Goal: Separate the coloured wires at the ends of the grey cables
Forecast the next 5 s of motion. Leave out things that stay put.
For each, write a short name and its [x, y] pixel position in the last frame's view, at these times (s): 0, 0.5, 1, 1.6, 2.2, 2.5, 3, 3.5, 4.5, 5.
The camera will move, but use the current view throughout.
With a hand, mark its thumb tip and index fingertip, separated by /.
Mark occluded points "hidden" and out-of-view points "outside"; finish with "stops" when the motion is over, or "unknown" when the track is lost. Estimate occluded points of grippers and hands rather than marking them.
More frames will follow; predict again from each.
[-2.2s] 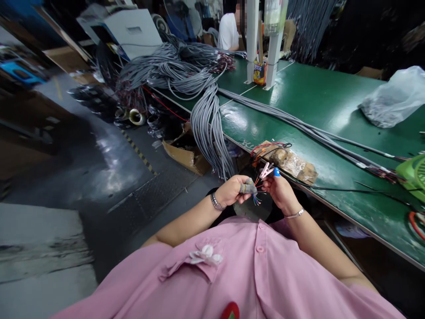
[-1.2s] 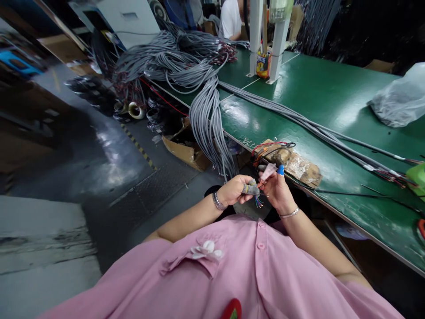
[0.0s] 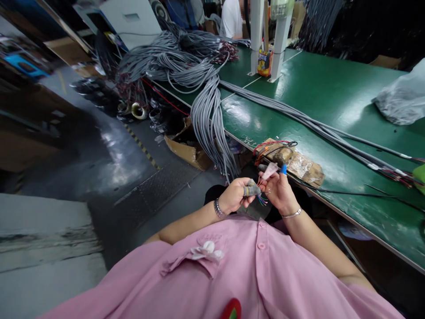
grey cable end with coloured wires: [257, 191] [258, 190] [258, 189] [257, 190] [257, 187] [259, 188] [256, 188] [254, 184] stops
left hand: [261, 190]/[253, 193] [262, 188]/[256, 192] [264, 187]/[257, 192] [259, 188]/[254, 193] [261, 185]/[255, 190] [263, 186]/[257, 190] [259, 187]/[253, 192] [256, 182]/[251, 187] stops

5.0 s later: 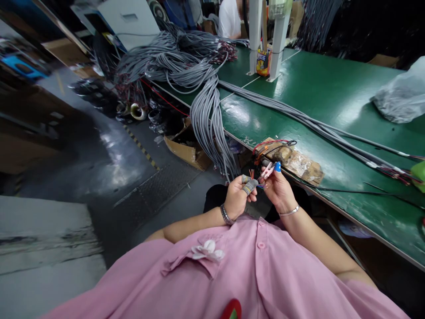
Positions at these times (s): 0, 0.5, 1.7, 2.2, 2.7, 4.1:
right hand: [275, 163]/[269, 167] [279, 171]/[266, 176] [257, 188]/[259, 188] [255, 183]/[257, 187] [258, 186]/[258, 184] [255, 186]/[259, 190]

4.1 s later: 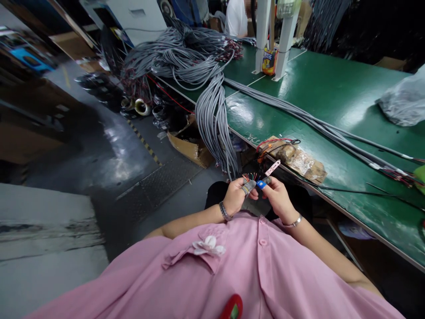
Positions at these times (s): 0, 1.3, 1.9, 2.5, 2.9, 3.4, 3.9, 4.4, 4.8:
grey cable end with coloured wires: [251, 183] [250, 183] [252, 185] [251, 183] [256, 184] [260, 179] [260, 179] [258, 184] [258, 179]
left hand: [256, 182]/[254, 188] [254, 181]/[252, 186] [256, 183]/[254, 189] [255, 181]/[253, 187] [260, 183]/[258, 188] [263, 179]/[260, 181] [263, 179]/[263, 182] [261, 182]/[259, 187] [262, 179]/[259, 184]
right hand: [259, 182]/[262, 187] [270, 193]/[265, 190] [261, 187]/[263, 188] [259, 190]/[263, 193] [287, 168]/[274, 173] [283, 164]/[272, 172] [281, 161]/[269, 165] stops

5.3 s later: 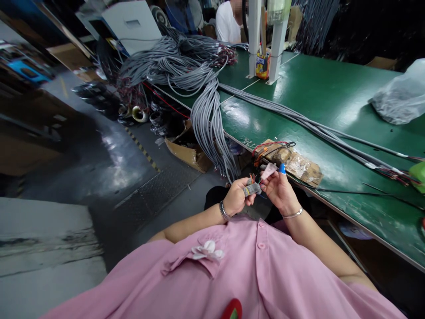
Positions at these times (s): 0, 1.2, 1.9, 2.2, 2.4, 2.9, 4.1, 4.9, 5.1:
grey cable end with coloured wires: [254, 186] [254, 186] [254, 184] [254, 184] [249, 182] [254, 182] [255, 176] [254, 180] [245, 178]
left hand: [258, 186]/[256, 191] [259, 184]/[255, 190] [259, 181]/[256, 187] [258, 182]/[254, 188] [254, 181]/[250, 186] [258, 182]/[250, 188] [258, 177]/[254, 176] [259, 181]/[251, 183] [249, 176]/[244, 182]
right hand: [281, 165]/[267, 169] [280, 165]/[268, 171] [275, 165]/[269, 170] [280, 165]/[267, 170] [278, 165]/[267, 170] [273, 167]/[268, 170] [278, 170]/[267, 175] [281, 169]/[269, 174] [275, 173]/[268, 178]

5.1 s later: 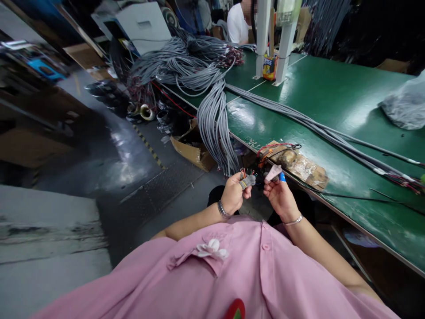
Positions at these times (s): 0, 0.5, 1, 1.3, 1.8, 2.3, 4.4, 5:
grey cable end with coloured wires: [249, 179] [248, 184] [254, 192] [251, 186] [258, 182] [260, 183] hidden hidden
left hand: [253, 177]/[248, 183] [254, 181]/[248, 187] [262, 194]/[254, 196] [257, 185]/[250, 190] [263, 179]/[257, 185] [265, 181]/[259, 186] [354, 155]/[369, 142] [352, 158]/[354, 154]
right hand: [280, 175]/[272, 180] [270, 182]/[266, 184] [262, 189]/[264, 192] [282, 174]/[273, 181] [279, 170]/[276, 177] [283, 167]/[274, 173] [356, 194]/[356, 196] [363, 197]/[362, 199]

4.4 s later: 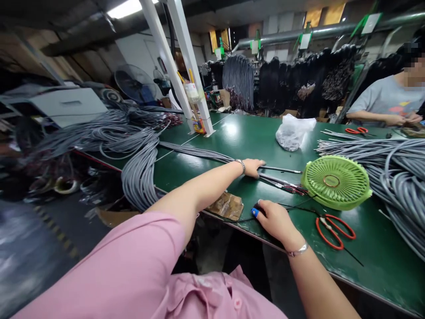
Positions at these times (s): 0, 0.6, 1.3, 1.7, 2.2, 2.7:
bundle of long grey cables: [229, 160] [226, 167] [226, 169] [230, 172] stops
left hand: [258, 178]/[265, 165] [257, 180]/[260, 177] [253, 181]/[259, 175] stops
right hand: [256, 211]/[259, 213] [258, 213]/[262, 214] [255, 208]/[257, 211] [251, 210]/[253, 212] [208, 241]/[221, 241] [233, 211]/[241, 215]

